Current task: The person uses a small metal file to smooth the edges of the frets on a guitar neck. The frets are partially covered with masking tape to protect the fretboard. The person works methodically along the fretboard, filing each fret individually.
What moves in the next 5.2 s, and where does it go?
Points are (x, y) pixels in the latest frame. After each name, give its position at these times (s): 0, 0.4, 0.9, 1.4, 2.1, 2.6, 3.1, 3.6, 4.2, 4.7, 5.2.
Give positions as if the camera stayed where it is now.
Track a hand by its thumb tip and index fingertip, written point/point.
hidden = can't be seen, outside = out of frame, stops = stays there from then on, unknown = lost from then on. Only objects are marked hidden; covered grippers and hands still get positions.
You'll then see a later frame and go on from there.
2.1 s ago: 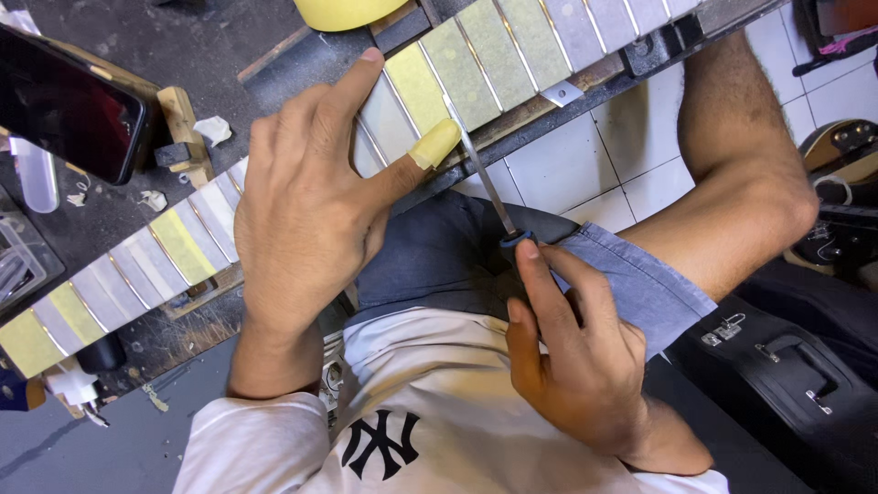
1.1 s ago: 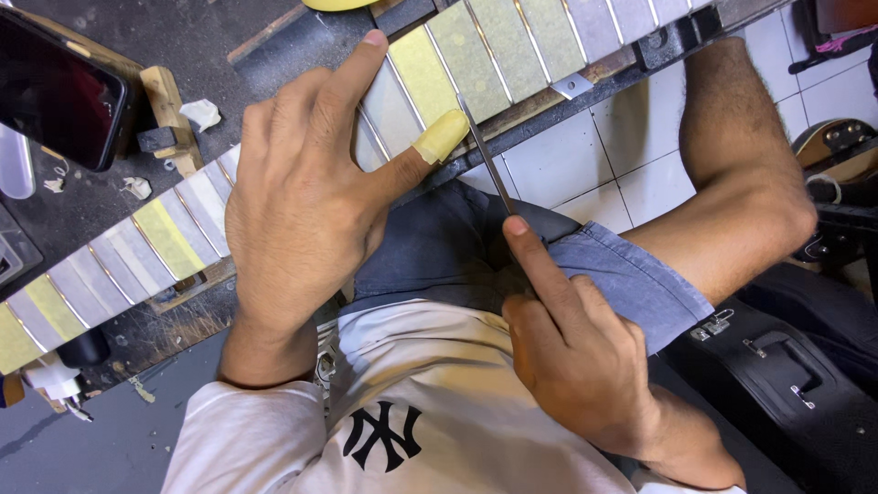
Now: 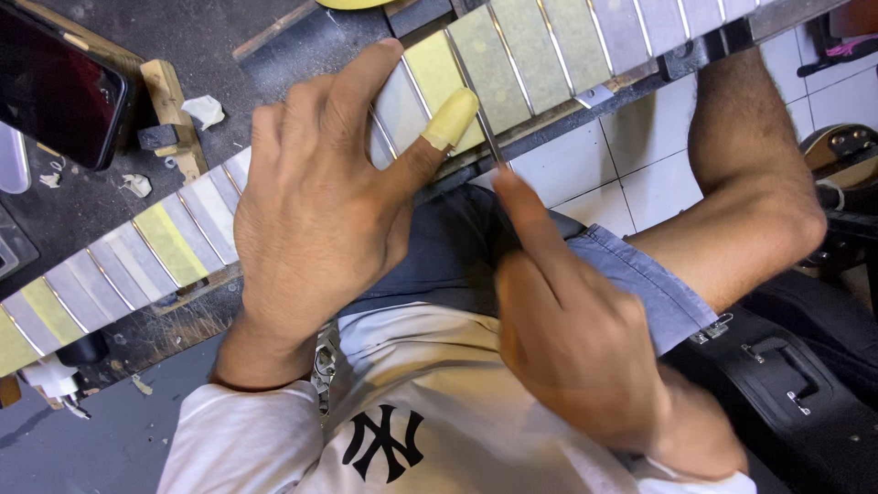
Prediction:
small metal file with black and blue handle: (499, 162) (498, 153) (519, 203) (485, 138) (492, 140) (473, 110) (483, 125) (504, 178) (500, 175) (467, 91) (483, 116)
left hand: (397, 155)/(461, 108) (413, 149)/(443, 116) (433, 155)/(438, 159) (399, 168)/(444, 113) (399, 176)/(442, 118) (407, 164)/(432, 104) (409, 164)/(435, 121) (409, 153)/(439, 115) (419, 142)/(438, 103) (404, 157)/(445, 95) (418, 152)/(452, 132)
right hand: (536, 273)/(535, 315) (534, 270)/(535, 308) (551, 290)/(575, 356) (527, 257)/(531, 303) (528, 257)/(528, 299) (509, 241)/(505, 270) (514, 242)/(524, 289) (543, 296)/(550, 345) (523, 276)/(521, 320) (501, 231)/(489, 250) (520, 232)/(513, 265)

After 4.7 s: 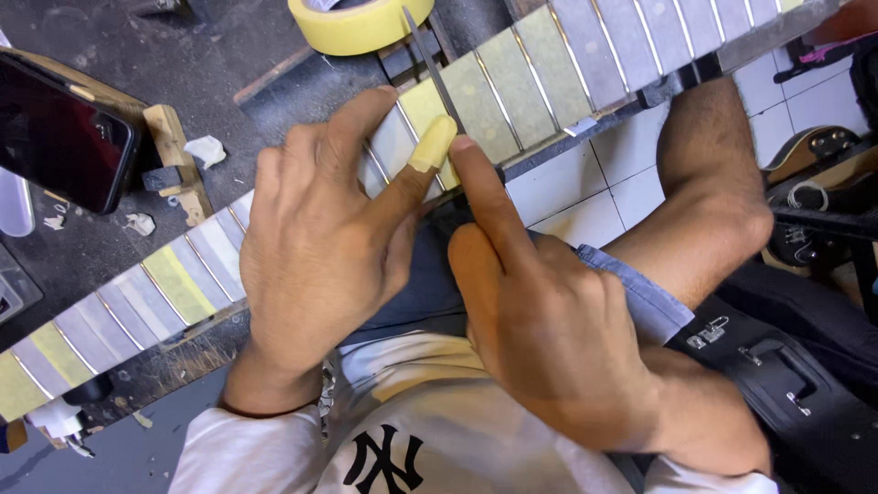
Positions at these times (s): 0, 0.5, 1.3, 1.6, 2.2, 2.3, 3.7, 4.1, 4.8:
small metal file with black and blue handle: (460, 132) (475, 155) (518, 244) (485, 176) (509, 229) (483, 175) (492, 170) (507, 201) (508, 211)
left hand: (402, 195)/(439, 138) (415, 191)/(447, 170) (418, 179)/(457, 158) (404, 185)/(445, 163) (402, 184)/(454, 145) (405, 178)/(453, 135) (425, 179)/(430, 169) (412, 179)/(439, 154) (412, 172)/(445, 134)
right hand: (497, 261)/(487, 280) (516, 263)/(511, 294) (546, 325)/(558, 374) (524, 280)/(527, 324) (548, 329)/(558, 373) (523, 293)/(522, 319) (542, 277)/(521, 288) (556, 289)/(537, 299) (565, 313)/(540, 331)

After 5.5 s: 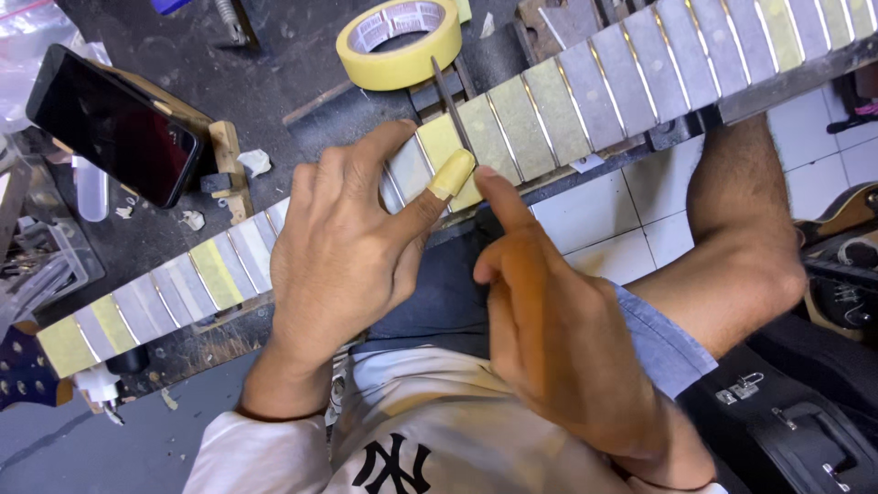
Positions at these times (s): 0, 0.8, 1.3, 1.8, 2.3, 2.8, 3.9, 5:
small metal file with black and blue handle: (475, 167) (478, 176) (481, 187) (498, 224) (492, 212) (510, 261) (500, 213) (500, 235)
left hand: (427, 204)/(444, 184) (416, 212)/(453, 187) (412, 207)/(450, 171) (423, 206)/(443, 185) (423, 202)/(442, 200) (439, 211)/(453, 211) (437, 216)/(450, 234) (431, 205)/(433, 219)
right hand: (506, 282)/(489, 267) (503, 295)/(484, 276) (516, 300)/(500, 295) (537, 324)/(516, 327) (517, 306)/(497, 267) (539, 347)/(517, 302) (533, 284)/(509, 262) (549, 334)/(517, 348)

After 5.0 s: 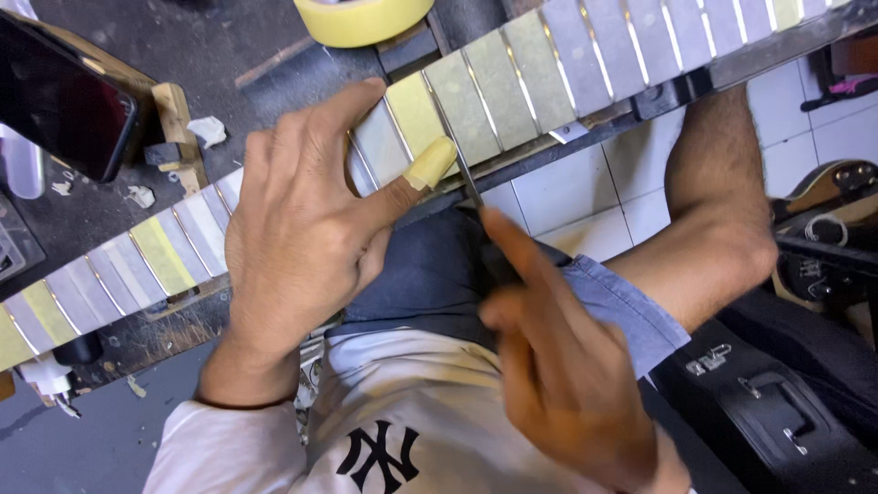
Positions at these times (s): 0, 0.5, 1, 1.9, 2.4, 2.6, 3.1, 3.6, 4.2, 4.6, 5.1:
small metal file with black and blue handle: (480, 210) (497, 253) (494, 237) (489, 234) (502, 233) (513, 234) (486, 225) (511, 222) (479, 206) (474, 198) (512, 287)
left hand: (406, 179)/(409, 194) (398, 175)/(439, 167) (416, 182)/(425, 185) (432, 190)/(436, 181) (417, 181)/(448, 171) (415, 180)/(437, 181) (414, 179)/(450, 173) (422, 178)/(414, 212) (426, 181)/(455, 185) (427, 187)/(448, 188) (427, 189)/(445, 184)
right hand: (532, 314)/(498, 330) (548, 346)/(514, 356) (537, 336)/(506, 352) (514, 327)/(487, 287) (522, 324)/(524, 242) (525, 328)/(540, 232) (495, 300)/(506, 230) (530, 311)/(539, 222) (500, 280)/(505, 218) (494, 282)/(502, 210) (532, 357)/(537, 305)

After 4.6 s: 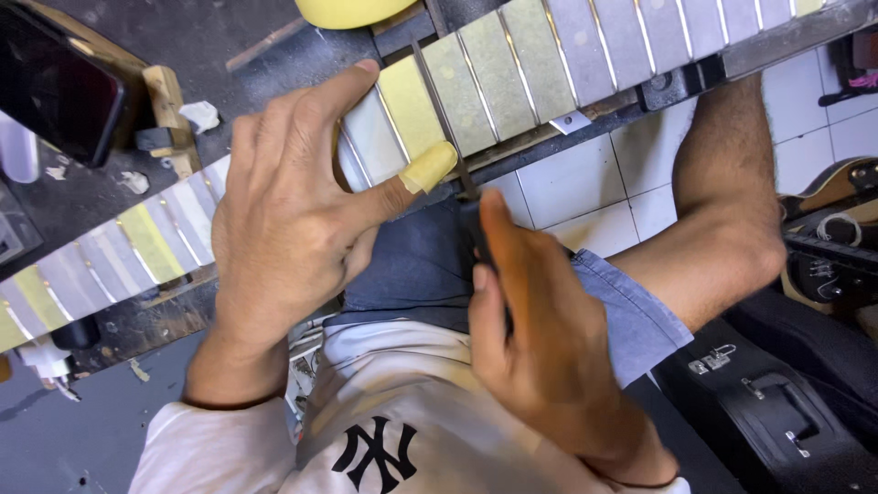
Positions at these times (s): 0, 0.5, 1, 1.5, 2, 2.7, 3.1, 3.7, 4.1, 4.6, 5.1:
small metal file with black and blue handle: (466, 187) (505, 281) (482, 230) (465, 191) (506, 282) (464, 176) (455, 162) (489, 231) (509, 273) (506, 265) (486, 208)
left hand: (417, 174)/(439, 175) (417, 176)/(436, 172) (419, 175)/(433, 163) (407, 170)/(428, 153) (420, 169)/(413, 146) (389, 172)/(419, 144) (388, 175)/(413, 133) (406, 180)/(411, 181) (390, 173)/(422, 148) (406, 160)/(437, 122) (411, 164)/(425, 151)
right hand: (486, 276)/(495, 201) (524, 354)/(530, 301) (490, 304)/(494, 245) (481, 280)/(485, 200) (528, 354)/(531, 298) (487, 261)/(484, 182) (467, 253)/(468, 169) (513, 303)/(509, 247) (540, 344)/(533, 282) (538, 334)/(539, 270) (506, 283)/(520, 211)

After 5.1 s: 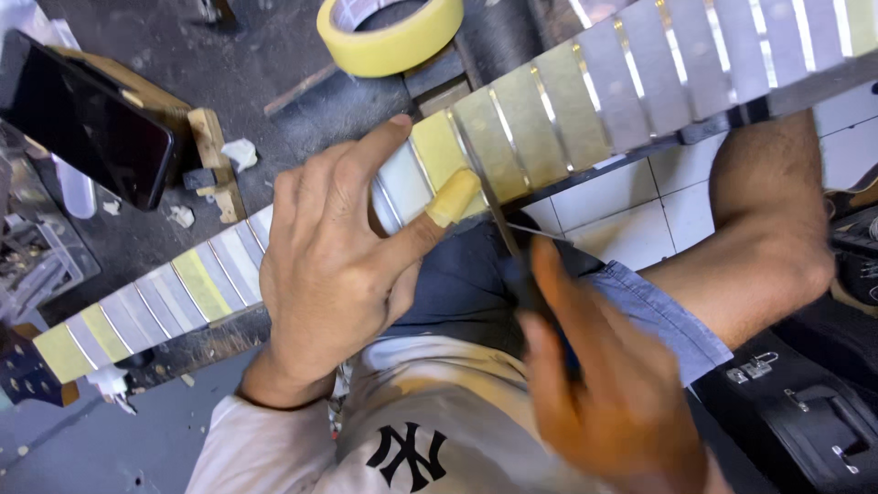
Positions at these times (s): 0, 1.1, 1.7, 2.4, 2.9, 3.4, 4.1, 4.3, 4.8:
small metal file with black and blue handle: (512, 250) (523, 272) (527, 310) (515, 283) (489, 210) (491, 218) (522, 303) (486, 206) (483, 207)
left hand: (438, 211)/(451, 197) (437, 218)/(459, 232) (445, 221)/(443, 244) (438, 208)/(487, 202) (447, 220)/(464, 201) (446, 218)/(432, 177) (449, 220)/(404, 148) (442, 218)/(428, 184) (433, 214)/(440, 200)
right hand: (533, 324)/(546, 255) (549, 353)/(552, 283) (546, 385)/(554, 326) (527, 355)/(543, 300) (506, 294)/(510, 225) (507, 300)/(515, 237) (528, 369)/(535, 322) (501, 294)/(502, 218) (505, 293)/(493, 231)

